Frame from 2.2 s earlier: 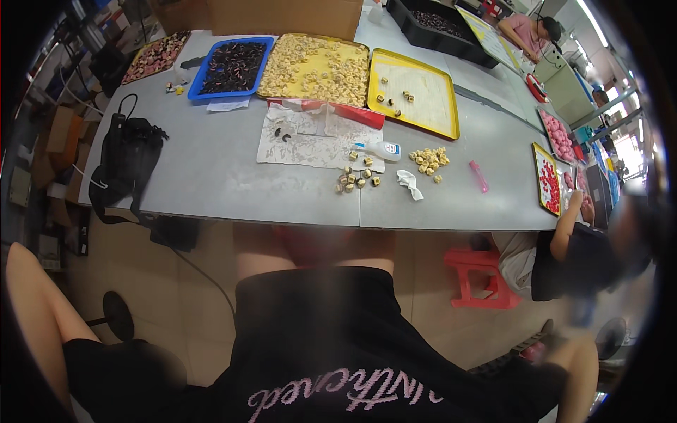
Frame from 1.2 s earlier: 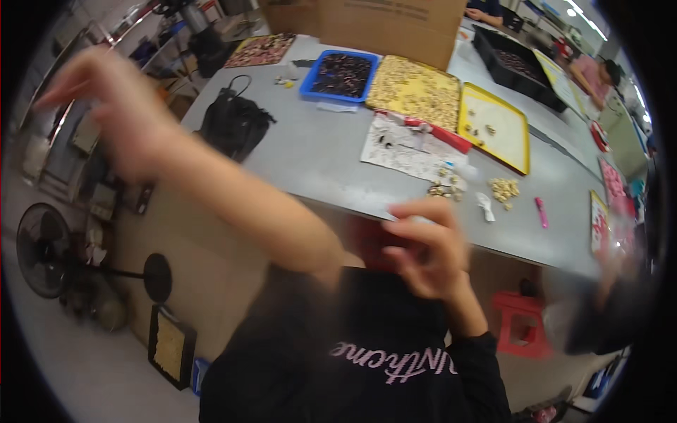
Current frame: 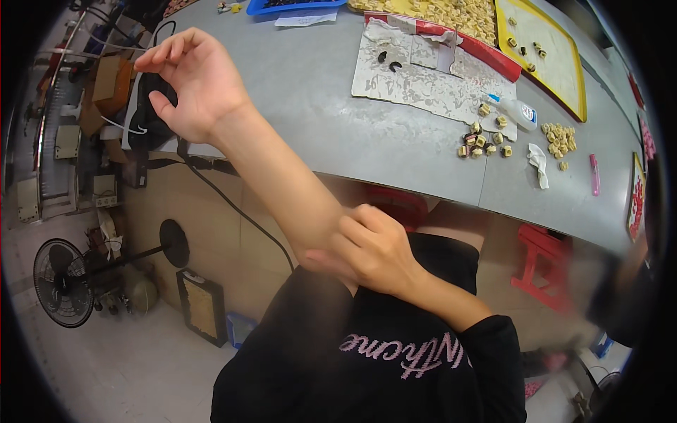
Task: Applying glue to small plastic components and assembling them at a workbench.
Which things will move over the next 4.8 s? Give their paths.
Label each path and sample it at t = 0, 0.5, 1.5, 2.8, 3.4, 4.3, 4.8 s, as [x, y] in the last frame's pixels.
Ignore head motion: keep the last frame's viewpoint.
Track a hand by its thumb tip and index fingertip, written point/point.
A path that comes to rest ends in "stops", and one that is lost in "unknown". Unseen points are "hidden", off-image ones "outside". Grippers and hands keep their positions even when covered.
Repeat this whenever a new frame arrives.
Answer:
white glue bottle with blue nozzle: [517, 112] [517, 112] [517, 112] [556, 97] [531, 64] [521, 75] [520, 75]
black C-shaped plastic piece: [395, 66] [395, 66] [395, 66] hidden [465, 81] [463, 99] [464, 101]
left hand: [145, 91]/[136, 72] [169, 67]/[152, 62] [219, 19]/[243, 5] [441, 70]/[462, 55] [453, 97]/[459, 83] [461, 124]/[464, 81] [462, 126]/[466, 82]
right hand: [323, 256]/[332, 234] [344, 253]/[364, 250] [397, 254]/[412, 248] [547, 112]/[544, 84] [552, 60]/[531, 54] [539, 66]/[522, 70] [538, 65]/[520, 71]

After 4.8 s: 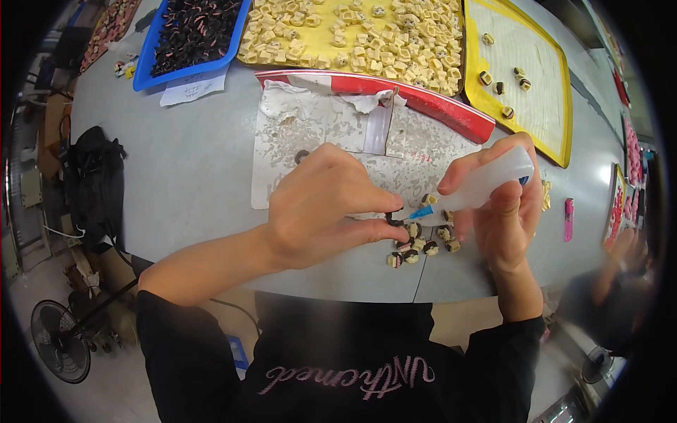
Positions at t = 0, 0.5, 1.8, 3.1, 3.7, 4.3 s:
white glue bottle with blue nozzle: [487, 181] [493, 183] hidden [482, 160] stops
black C-shaped plastic piece: [391, 218] [389, 219] [392, 224] [367, 190] [373, 183] [389, 213]
cream plastic cube piece: hidden hidden hidden hidden [490, 164] [391, 191]
left hand: [391, 235]/[394, 199] [388, 241]/[387, 198] [392, 244]/[392, 201] [370, 204]/[354, 168] [374, 191]/[361, 164] [390, 220]/[383, 194]

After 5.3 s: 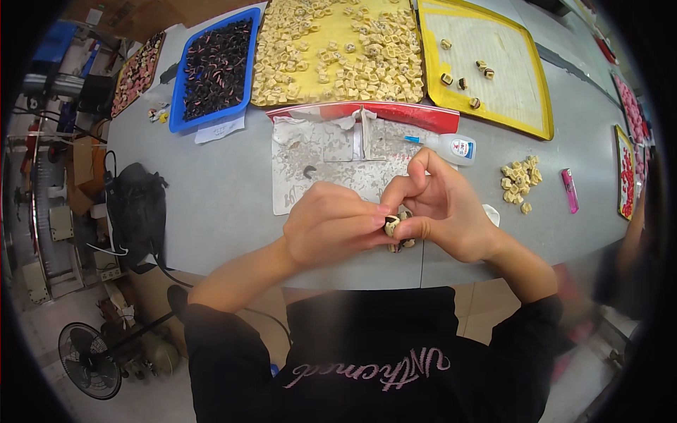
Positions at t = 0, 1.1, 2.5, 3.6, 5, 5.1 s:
white glue bottle with blue nozzle: [451, 148] [451, 148] [452, 146] [472, 136] [443, 159] [444, 159]
black C-shaped plastic piece: [389, 221] [394, 238] hidden hidden hidden hidden
black C-shaped plastic piece: [309, 170] [309, 170] [350, 169] [380, 203] [389, 219] [389, 219]
cream plastic cube piece: [392, 226] [392, 247] [445, 227] stops
left hand: [389, 233]/[384, 222] [386, 270]/[387, 241] [347, 181]/[352, 166] [377, 212]/[369, 185] [390, 230]/[376, 207] [390, 231]/[376, 207]
right hand: [394, 234]/[413, 185] [395, 254]/[413, 203] [468, 164]/[467, 134] [486, 127]/[462, 114] [460, 153]/[442, 142] [462, 154]/[444, 141]

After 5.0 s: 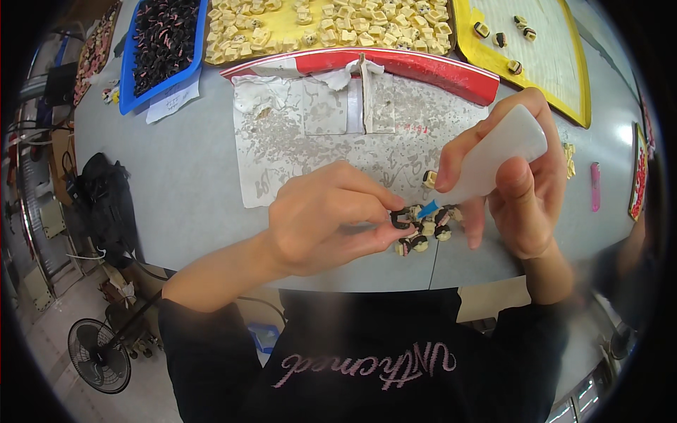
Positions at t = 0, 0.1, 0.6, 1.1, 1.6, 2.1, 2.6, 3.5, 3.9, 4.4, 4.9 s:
white glue bottle with blue nozzle: [495, 157] [496, 156] [494, 161] [502, 160] [504, 162] [509, 158] [542, 113] [471, 121] stops
black C-shaped plastic piece: [399, 219] [399, 219] [401, 221] [400, 221] [403, 221] [399, 219] [387, 207] [365, 176] [382, 191] [384, 208] [391, 209]
cream plastic cube piece: hidden hidden hidden hidden hidden hidden hidden [534, 153] [497, 170] [432, 173] [413, 188]
left hand: [399, 228]/[385, 211] [398, 230]/[385, 211] [399, 232]/[389, 212] [399, 233]/[389, 211] [399, 236]/[392, 207] [396, 235]/[389, 206] [385, 217]/[364, 193] [364, 176]/[337, 157] [381, 189]/[362, 170] [383, 205]/[361, 195] [392, 208]/[366, 197]
right hand: [534, 164]/[489, 123] [536, 166]/[492, 124] [537, 178]/[491, 127] [545, 177]/[501, 128] [546, 177]/[505, 126] [551, 174]/[511, 127] [558, 128]/[531, 84] [532, 165]/[550, 146] [498, 176]/[499, 153] [436, 187]/[426, 161] [419, 206]/[415, 174]

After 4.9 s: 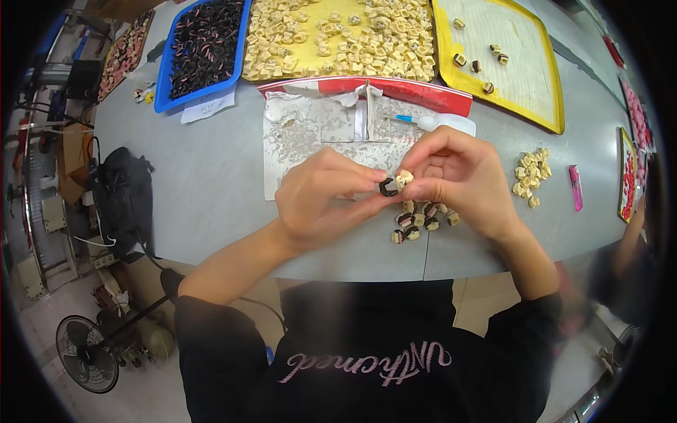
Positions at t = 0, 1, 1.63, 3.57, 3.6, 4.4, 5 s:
black C-shaped plastic piece: [386, 187] [402, 220] [399, 235] [393, 226] [394, 227] [394, 215] [434, 152]
cream plastic cube piece: [403, 179] [401, 226] [396, 241] [398, 222] [399, 223] [401, 216] [440, 152]
left hand: [388, 199]/[367, 181] [393, 236]/[395, 224] [390, 263]/[392, 237] [400, 239]/[395, 205] [400, 240]/[396, 205] [390, 228]/[404, 203] [344, 352]/[360, 332]
right hand: [408, 192]/[404, 168] [405, 231]/[429, 171] [399, 259]/[428, 182] [414, 239]/[399, 210] [413, 239]/[398, 209] [410, 224]/[407, 198] [455, 168]/[448, 151]

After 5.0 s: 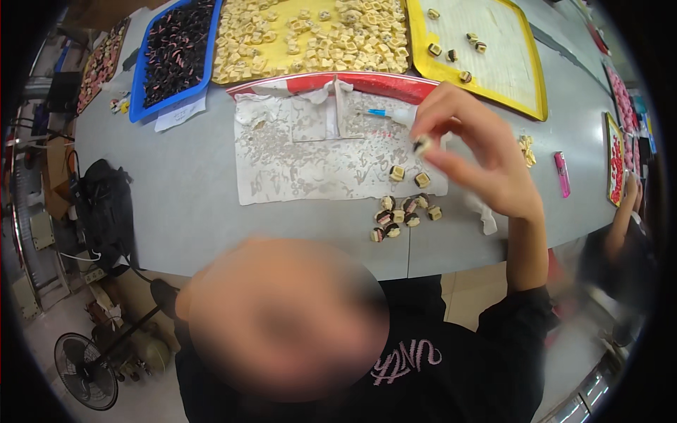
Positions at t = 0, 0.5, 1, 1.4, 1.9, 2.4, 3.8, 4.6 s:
black C-shaped plastic piece: [417, 146] [412, 194] [408, 189] stops
cream plastic cube piece: [423, 145] [414, 191] [409, 187] stops
left hand: [333, 370]/[348, 347] outside unknown
right hand: [439, 162]/[431, 144] [435, 205]/[420, 189] [421, 181]/[417, 166] [416, 176]/[414, 160] [417, 170]/[415, 157] [416, 171]/[415, 157] [421, 155]/[423, 148] [422, 154]/[421, 147]

